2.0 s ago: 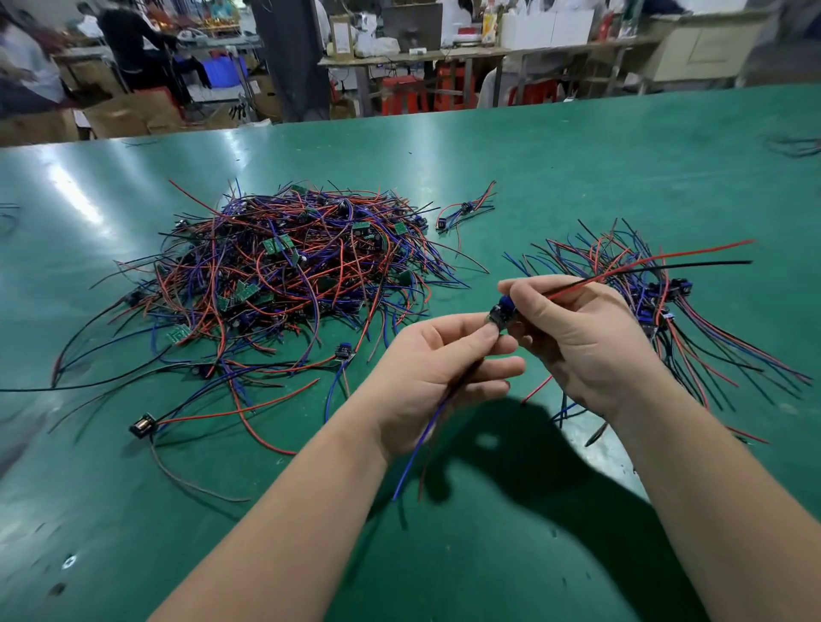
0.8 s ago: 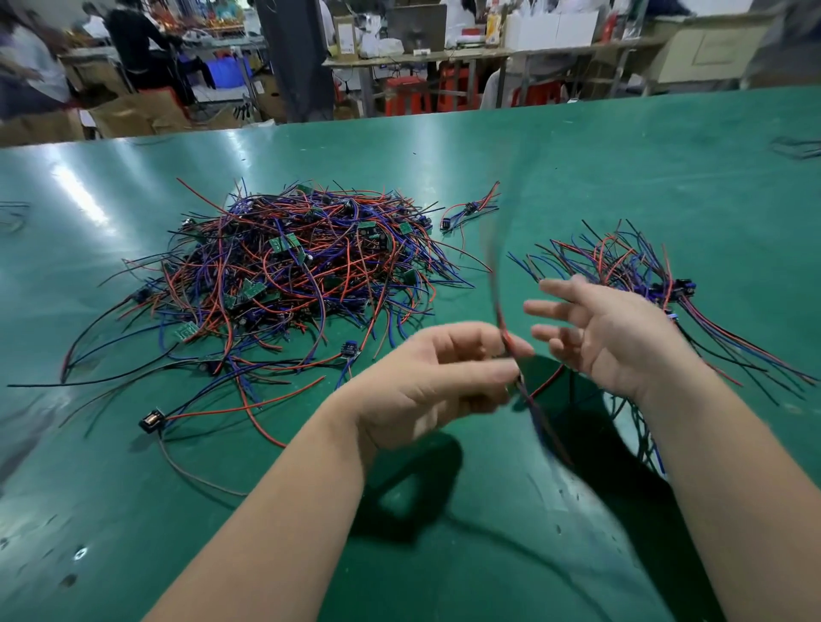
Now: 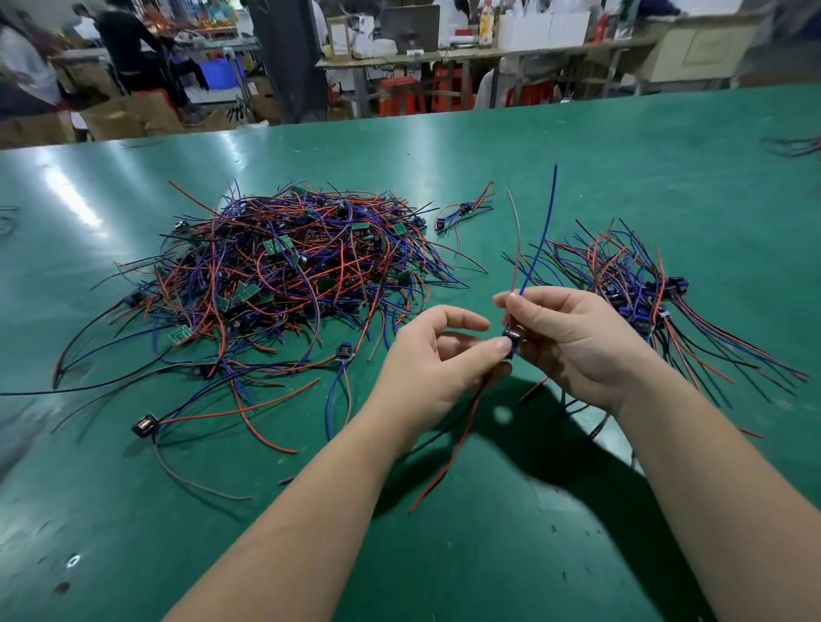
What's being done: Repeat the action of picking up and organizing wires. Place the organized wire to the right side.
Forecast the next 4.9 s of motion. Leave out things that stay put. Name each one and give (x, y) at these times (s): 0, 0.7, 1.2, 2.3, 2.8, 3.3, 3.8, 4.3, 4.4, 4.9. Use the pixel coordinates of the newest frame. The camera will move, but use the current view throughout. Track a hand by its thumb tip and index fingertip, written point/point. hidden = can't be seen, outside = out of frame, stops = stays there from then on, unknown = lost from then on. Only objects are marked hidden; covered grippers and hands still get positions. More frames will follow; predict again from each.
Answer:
small circuit board with colored wires: (512, 339) (531, 394) (543, 411) (572, 293) (654, 319) hidden hidden hidden hidden hidden
small circuit board with colored wires: (344, 351) (344, 351) (344, 351) hidden (361, 356) (434, 339) (487, 362) (517, 426) (528, 437) (435, 287)
left hand: (508, 353)/(491, 330) (537, 407)/(537, 391) (553, 425)/(553, 411) (412, 320)/(424, 308) (361, 338)/(380, 329) (457, 317)/(429, 258) (495, 343)/(494, 336) (536, 414)/(540, 400) (543, 437)/(560, 416) (442, 292)/(426, 289)
right hand: (509, 302)/(495, 306) (541, 285)/(542, 288) (587, 261)/(601, 269) (568, 296)/(552, 281) (661, 324)/(651, 314) (476, 309)/(465, 323) (492, 315)/(495, 293) (563, 265)/(576, 270) (571, 259)/(578, 272) (480, 351)/(471, 336)

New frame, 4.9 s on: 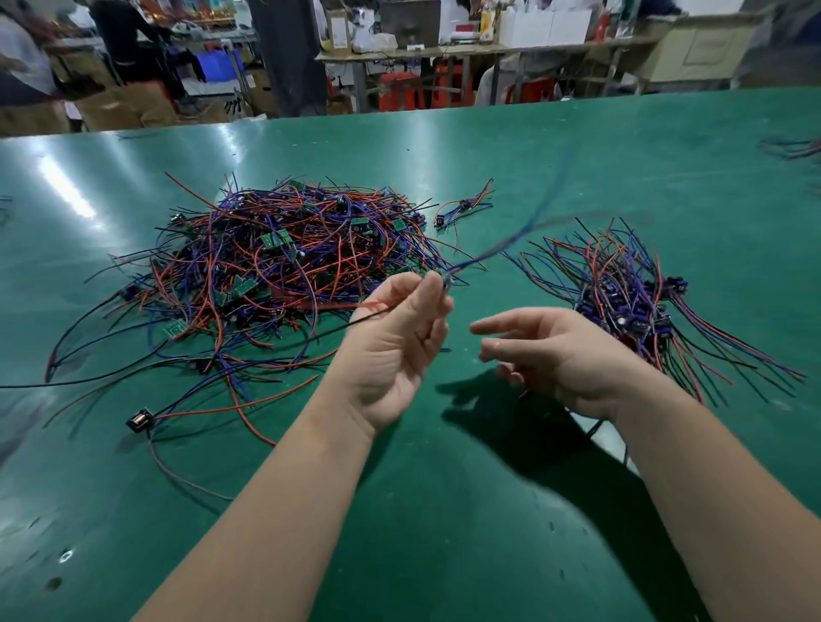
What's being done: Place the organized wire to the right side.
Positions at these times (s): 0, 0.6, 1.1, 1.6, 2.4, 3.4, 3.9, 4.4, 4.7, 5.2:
small circuit board with colored wires: (436, 282) (502, 313) (504, 355) (490, 354) (515, 392) (475, 357) (641, 272) (675, 308) (667, 305) (661, 297)
short loose blue wire: (420, 342) (420, 342) (420, 342) (420, 342) (420, 342) (420, 342) (420, 342) (435, 363) (425, 347) (420, 345)
left hand: (442, 288)/(425, 285) (446, 365)/(498, 320) (498, 357)/(495, 353) (492, 352)/(491, 356) (520, 397)/(524, 402) (475, 347)/(478, 356) (403, 330)/(409, 307) (412, 344)/(402, 364) (422, 340)/(396, 341) (390, 325)/(368, 304)
right hand: (478, 348)/(469, 333) (507, 298)/(513, 302) (495, 334)/(506, 329) (484, 330)/(501, 318) (512, 325)/(510, 325) (484, 326)/(480, 299) (623, 269)/(631, 262) (689, 310)/(678, 297) (695, 326)/(660, 301) (658, 305)/(652, 284)

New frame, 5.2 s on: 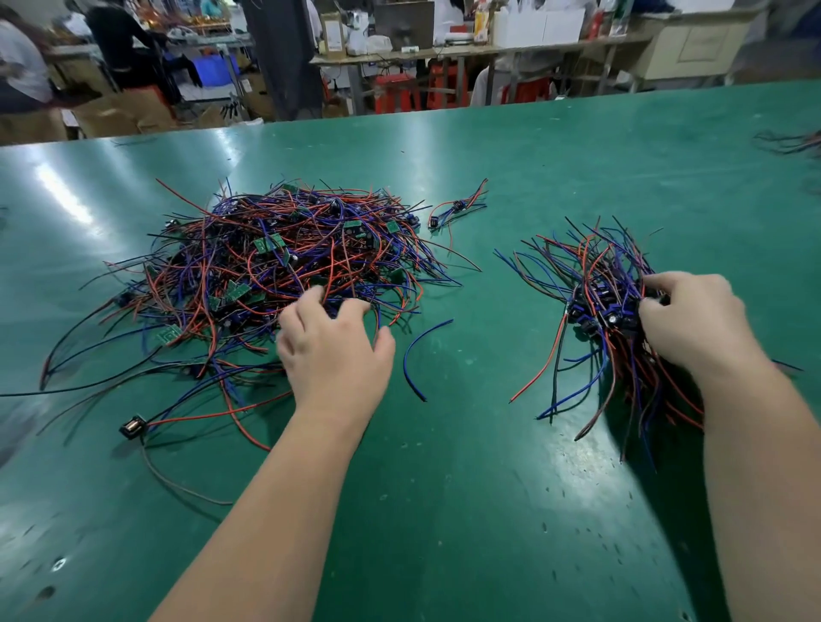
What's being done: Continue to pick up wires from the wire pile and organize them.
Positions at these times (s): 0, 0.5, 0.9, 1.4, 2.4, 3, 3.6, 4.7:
small circuit board with colored wires: hidden (360, 234) (501, 276) (451, 316) (510, 377) (478, 376) (393, 270) (499, 380)
left hand: (383, 327)/(361, 307) (392, 297)/(414, 272) (492, 394)/(547, 366) (465, 306)/(471, 321) (510, 377)/(525, 392) (497, 383)/(518, 372) (412, 278)/(390, 273) (507, 369)/(505, 367)
right hand: (650, 303)/(644, 282) (529, 290)/(512, 292) (510, 287)/(502, 292) (466, 339)/(459, 323) (558, 260)/(569, 258) (568, 253)/(539, 270) (472, 363)/(454, 396) (507, 305)/(507, 309)

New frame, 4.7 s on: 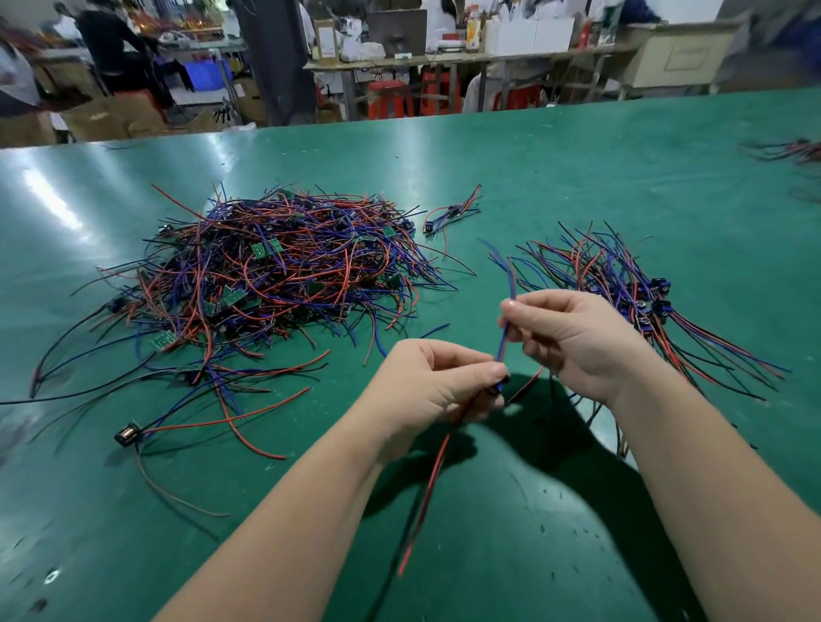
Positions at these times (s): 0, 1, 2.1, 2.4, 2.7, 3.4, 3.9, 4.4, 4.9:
small circuit board with colored wires: (496, 383) (469, 350) (616, 278) hidden hidden hidden hidden hidden hidden
small circuit board with colored wires: hidden hidden hidden hidden (391, 273) (423, 311) (355, 248) (506, 330) (498, 333)
small circuit board with colored wires: hidden hidden hidden hidden hidden (463, 381) (479, 302) hidden hidden
left hand: (505, 372)/(503, 370) (467, 338)/(467, 344) (359, 322)/(363, 315) (351, 316)/(342, 296) (413, 307)/(415, 279) (405, 300)/(418, 318) (368, 269)/(386, 260) (471, 370)/(488, 357) (512, 334)/(477, 362)
right hand: (504, 310)/(504, 313) (450, 370)/(453, 346) (611, 273)/(599, 260) (557, 293)/(544, 280) (510, 298)/(491, 301) (462, 366)/(464, 353) (486, 317)/(481, 312) (495, 299)/(475, 313) (502, 317)/(488, 290)

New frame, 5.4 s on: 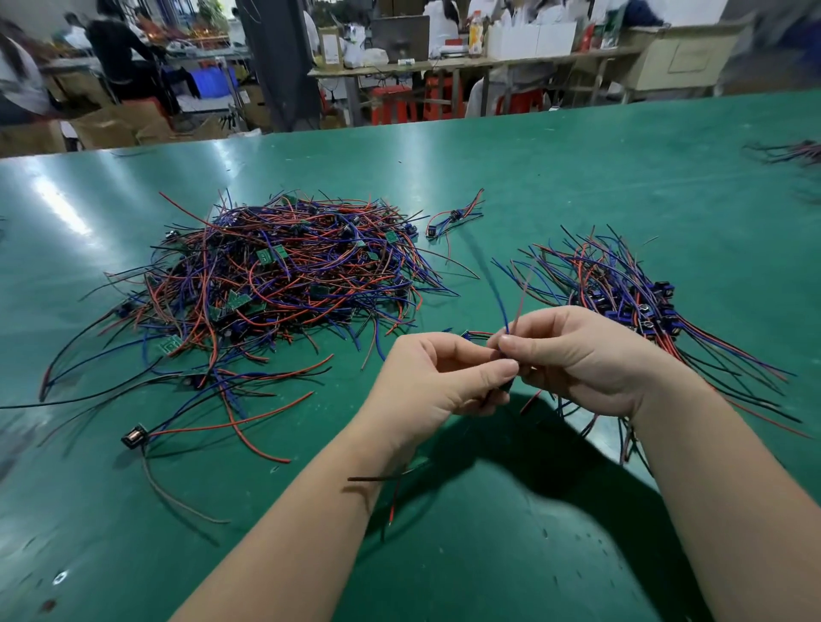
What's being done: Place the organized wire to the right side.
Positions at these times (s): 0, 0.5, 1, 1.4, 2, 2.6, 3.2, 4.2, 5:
small circuit board with colored wires: (507, 372) (524, 418) (510, 448) (445, 308) (495, 340) (497, 369) (509, 406) (635, 272) hidden
small circuit board with colored wires: hidden (461, 341) (461, 341) (461, 341) (461, 341) (461, 341) (461, 341) hidden (462, 295)
left hand: (513, 373)/(508, 372) (534, 429)/(545, 421) (527, 443)/(535, 428) (478, 325)/(434, 312) (488, 324)/(478, 321) (507, 363)/(497, 377) (527, 414)/(497, 402) (477, 360)/(478, 330) (436, 320)/(447, 304)
right hand: (497, 347)/(490, 351) (558, 278)/(565, 283) (569, 266)/(552, 290) (476, 349)/(457, 335) (501, 323)/(488, 310) (505, 346)/(505, 344) (563, 274)/(583, 283) (630, 280)/(629, 265) (471, 371)/(459, 342)

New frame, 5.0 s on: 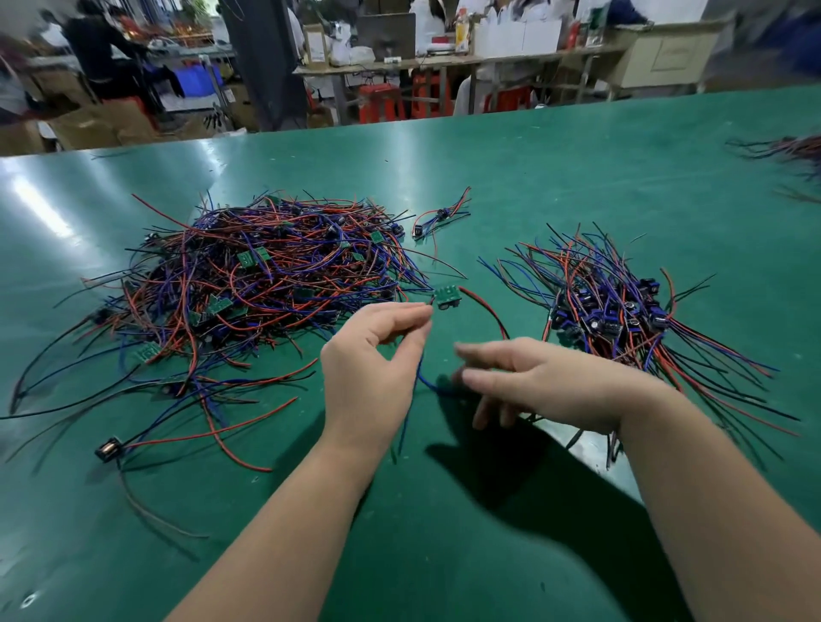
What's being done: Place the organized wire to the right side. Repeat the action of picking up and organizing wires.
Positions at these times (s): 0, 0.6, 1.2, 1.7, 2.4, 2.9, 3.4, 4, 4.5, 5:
small circuit board with colored wires: (445, 298) (489, 328) (505, 388) (455, 324) (495, 322) (500, 431) (460, 368) (664, 270) (656, 304) (618, 286)
left hand: (421, 323)/(431, 306) (479, 340)/(470, 331) (501, 381)/(506, 402) (467, 333)/(475, 326) (467, 313)/(473, 319) (518, 434)/(509, 434) (474, 350)/(457, 357) (383, 332)/(385, 318) (357, 348)/(356, 333) (370, 347)/(351, 342)
right hand: (457, 373)/(446, 344) (479, 302)/(475, 291) (507, 292)/(521, 300) (496, 320)/(499, 303) (493, 298)/(487, 304) (522, 299)/(530, 302) (548, 268)/(559, 262) (648, 269)/(654, 253) (648, 296)/(654, 290) (612, 278)/(603, 264)

